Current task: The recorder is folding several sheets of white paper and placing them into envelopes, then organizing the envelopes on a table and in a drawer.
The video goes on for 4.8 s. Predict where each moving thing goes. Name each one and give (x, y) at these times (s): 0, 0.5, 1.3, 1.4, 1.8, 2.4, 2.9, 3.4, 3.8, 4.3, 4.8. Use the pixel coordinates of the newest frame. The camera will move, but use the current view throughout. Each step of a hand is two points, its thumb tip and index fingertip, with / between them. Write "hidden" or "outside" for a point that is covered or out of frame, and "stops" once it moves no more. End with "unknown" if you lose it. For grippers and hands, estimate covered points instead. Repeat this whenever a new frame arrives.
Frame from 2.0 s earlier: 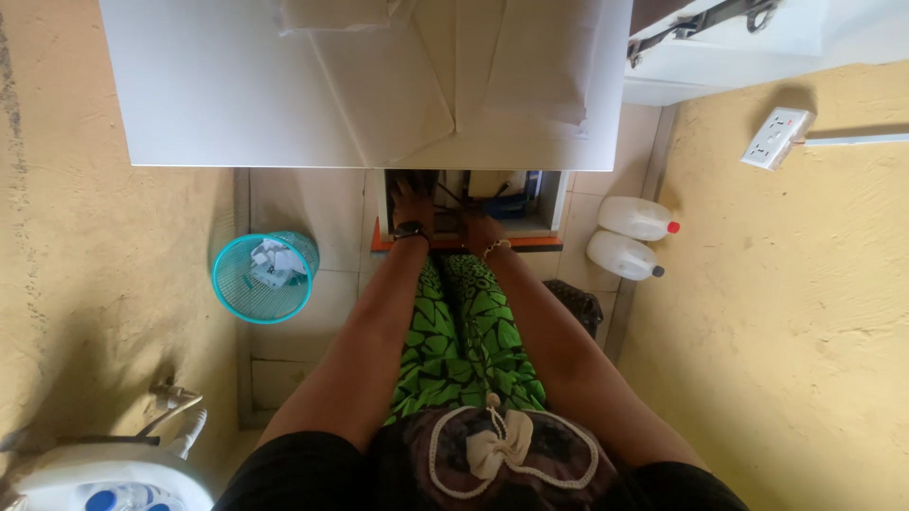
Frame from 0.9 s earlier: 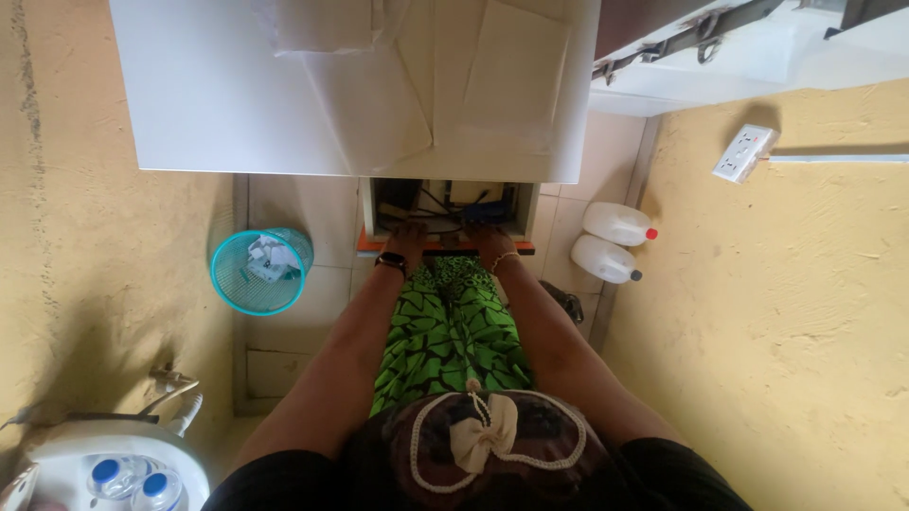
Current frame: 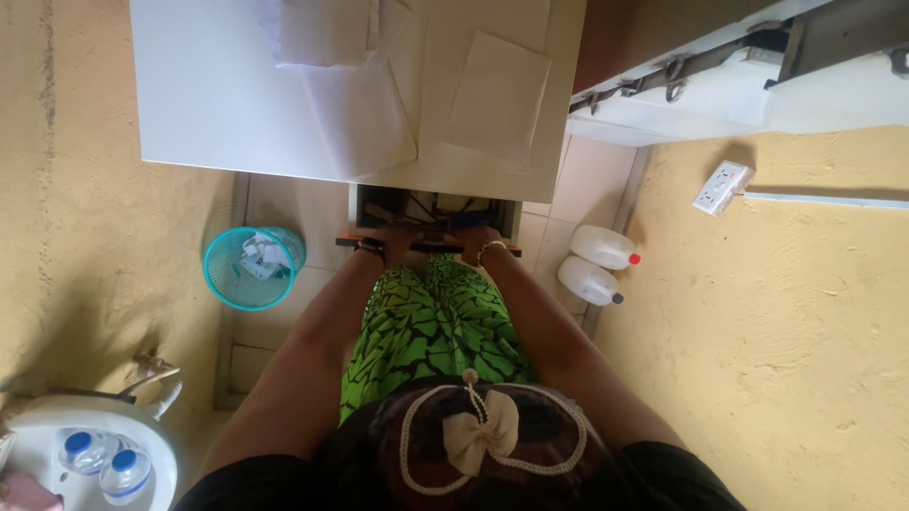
orange-fronted desk drawer: (432, 221) (432, 207) (433, 215) (433, 221) (433, 224) (436, 221) (388, 187) stops
small folded white paper: (497, 101) (497, 101) (497, 101) (497, 101) (497, 101) (497, 101) (497, 101) (497, 101) (377, 74) (380, 81) (433, 113)
large white paper sheets: (443, 71) (443, 71) (443, 71) (443, 71) (443, 71) (443, 71) (443, 71) (443, 71) (365, 54) (357, 72) (380, 94)
left hand: (416, 239)/(426, 229) (409, 213)/(413, 206) (416, 243)/(416, 245) (418, 228)/(417, 238) (419, 227)/(413, 236) (419, 223)/(421, 217) (385, 172)/(394, 164) (356, 77)/(350, 63) (355, 80)/(347, 63) (349, 86)/(337, 69) (344, 97)/(337, 82)
right hand: (466, 254)/(451, 234) (470, 225)/(451, 204) (478, 241)/(471, 234) (477, 241)/(471, 222) (482, 239)/(476, 214) (485, 225)/(476, 223) (477, 173)/(482, 161) (444, 94)/(466, 83) (435, 89)/(450, 85) (423, 113)/(457, 73) (482, 130)/(491, 99)

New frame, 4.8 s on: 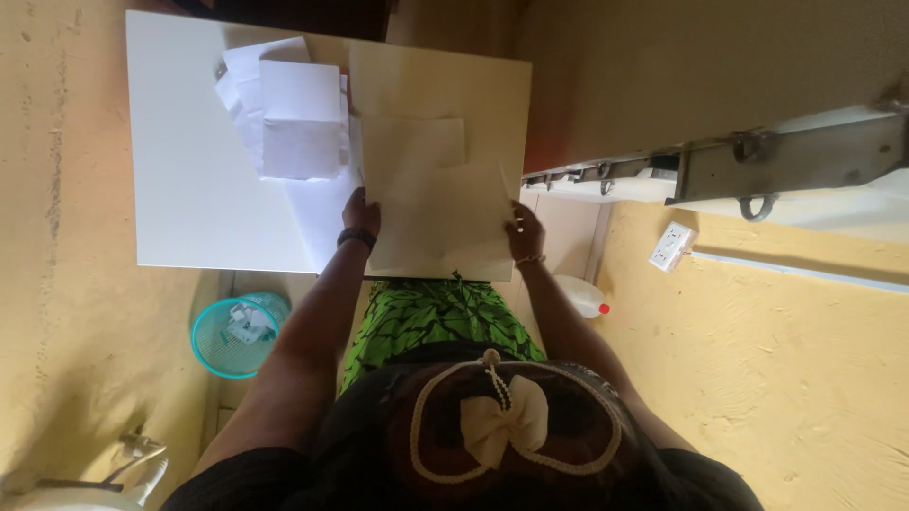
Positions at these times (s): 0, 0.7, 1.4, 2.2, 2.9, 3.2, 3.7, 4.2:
small folded white paper: (469, 213) (459, 200) (447, 200) (449, 199) (439, 184) (436, 184) (444, 213) (454, 214)
large white paper sheets: (423, 199) (427, 200) (433, 160) stops
pile of creased white papers: (295, 116) (295, 116) (299, 99) (306, 91) stops
long white envelope: (320, 213) (320, 213) (283, 197) (293, 191) stops
left hand: (378, 199)/(371, 186) (403, 210)/(396, 199) (354, 196)/(348, 174) (432, 223)/(415, 183) (422, 206)/(415, 179) (424, 217)/(415, 179) (448, 188)/(456, 149) (443, 189)/(435, 191)
right hand: (504, 223)/(512, 197) (487, 212)/(496, 197) (474, 211)/(484, 204) (475, 208)/(483, 197) (475, 212)/(471, 203) (471, 211)/(473, 196) (463, 202)/(469, 197) (475, 193)/(475, 191)

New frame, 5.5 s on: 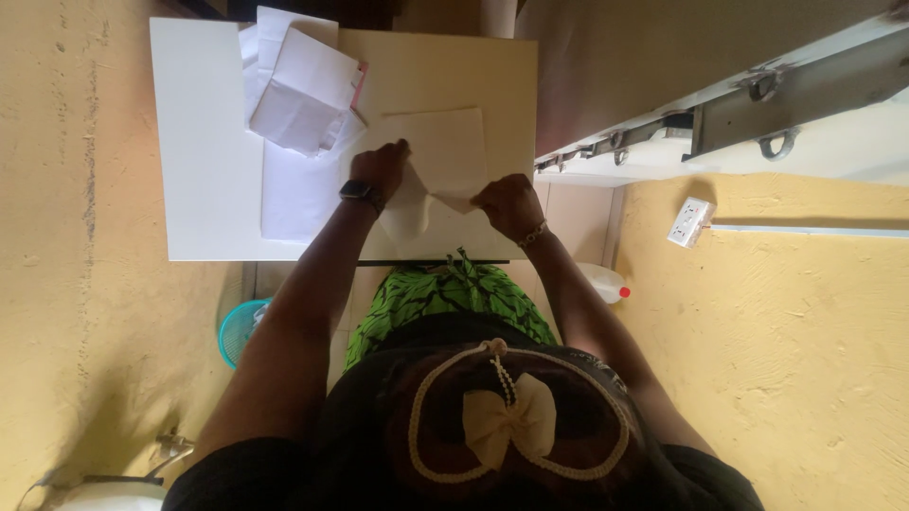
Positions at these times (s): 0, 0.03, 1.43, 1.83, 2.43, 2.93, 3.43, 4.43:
small folded white paper: (430, 199) (428, 199) (444, 205) (441, 203) (418, 232) (356, 297) (293, 383) (220, 333)
left hand: (409, 155)/(408, 150) (401, 155)/(400, 149) (428, 201)/(421, 176) (418, 207)/(416, 188) (390, 252)/(388, 239) (324, 333)/(321, 321) (237, 433)/(254, 418) (199, 421)/(214, 411)
right hand: (478, 198)/(473, 202) (480, 202)/(475, 205) (462, 203)/(484, 177) (493, 173)/(532, 155) (443, 227)/(447, 219) (374, 278)/(370, 269) (279, 353)/(281, 355) (201, 375)/(200, 373)

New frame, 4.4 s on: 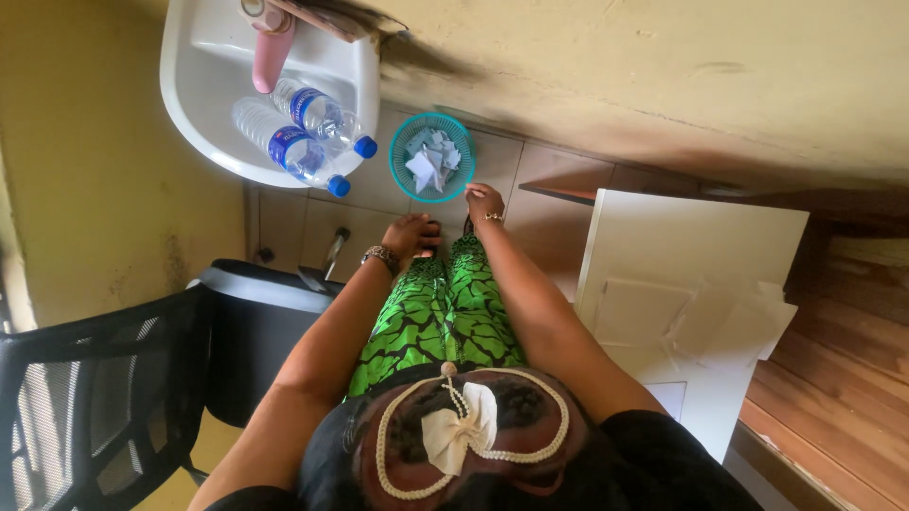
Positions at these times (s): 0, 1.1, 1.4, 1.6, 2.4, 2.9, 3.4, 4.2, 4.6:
large white paper sheets: (656, 400) (656, 400) (656, 400) (656, 400) (647, 390) (631, 407) (629, 424) (626, 420) (625, 414)
left hand: (430, 213)/(434, 216) (619, 332)/(615, 332) (646, 389)/(636, 384) (654, 405)/(658, 383) (635, 414)/(654, 374) (629, 408)/(637, 390) (624, 422)/(653, 396) (613, 386)/(620, 379) (615, 409)/(625, 386)
right hand: (466, 189)/(466, 183) (611, 352)/(614, 341) (642, 426)/(644, 420) (646, 454)/(648, 447) (633, 438)/(626, 442) (633, 459)/(640, 466) (628, 467)/(626, 476) stops

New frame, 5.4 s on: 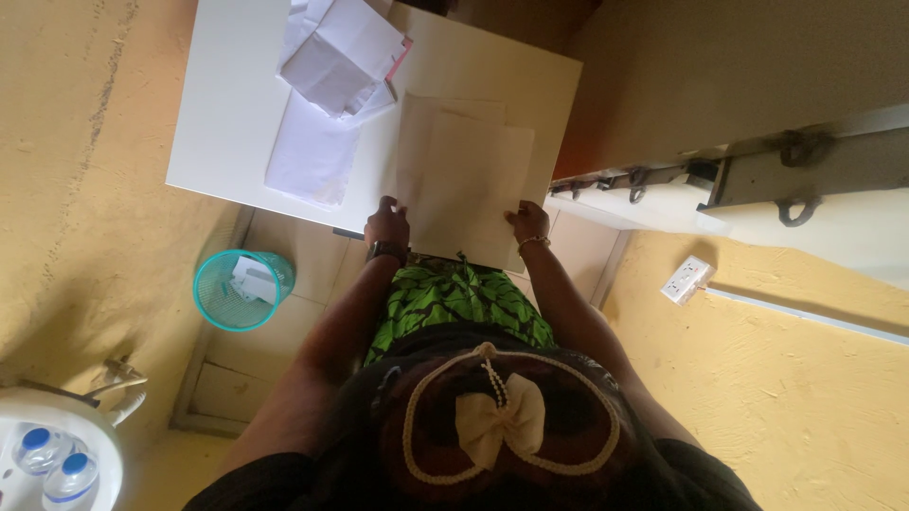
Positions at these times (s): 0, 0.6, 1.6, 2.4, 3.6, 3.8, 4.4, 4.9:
large white paper sheets: (463, 192) (458, 189) (456, 192) (447, 192) (471, 173) (466, 185) (461, 187) (456, 182)
left hand: (406, 209)/(397, 205) (411, 201)/(409, 203) (400, 196)/(399, 194) (400, 189)/(401, 182) (421, 177)/(427, 171) (419, 171)/(428, 157) (425, 178)/(424, 167) (410, 179)/(408, 174)
right hand: (503, 210)/(514, 201) (494, 206)/(507, 204) (502, 204)/(515, 212) (482, 209)/(497, 220) (494, 183)/(510, 164) (499, 174)/(523, 152) (493, 180)/(505, 173) (492, 205)/(509, 200)

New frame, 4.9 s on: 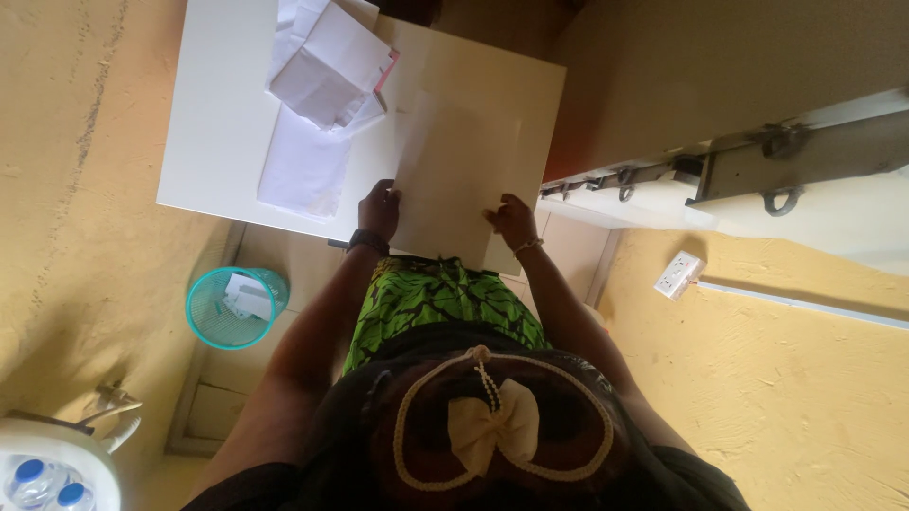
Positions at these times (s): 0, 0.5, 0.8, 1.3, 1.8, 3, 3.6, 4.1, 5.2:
large white paper sheets: (445, 189) (447, 198) (438, 203) (439, 208) (443, 211) (383, 201) (452, 218) (448, 214) (443, 218)
left hand: (400, 188)/(397, 183) (420, 180)/(417, 176) (420, 175)/(421, 172) (434, 179)/(437, 180) (441, 178)/(445, 180) (330, 150)/(327, 153) (405, 153)/(415, 159) (389, 185)/(391, 188) (406, 199)/(399, 191)
right hand: (482, 210)/(499, 204) (458, 180)/(462, 148) (445, 173)/(449, 165) (439, 184)/(450, 184) (447, 187)/(459, 187) (510, 229)/(518, 221) (502, 209)/(505, 205) (489, 193)/(494, 190) (472, 177)/(484, 181)

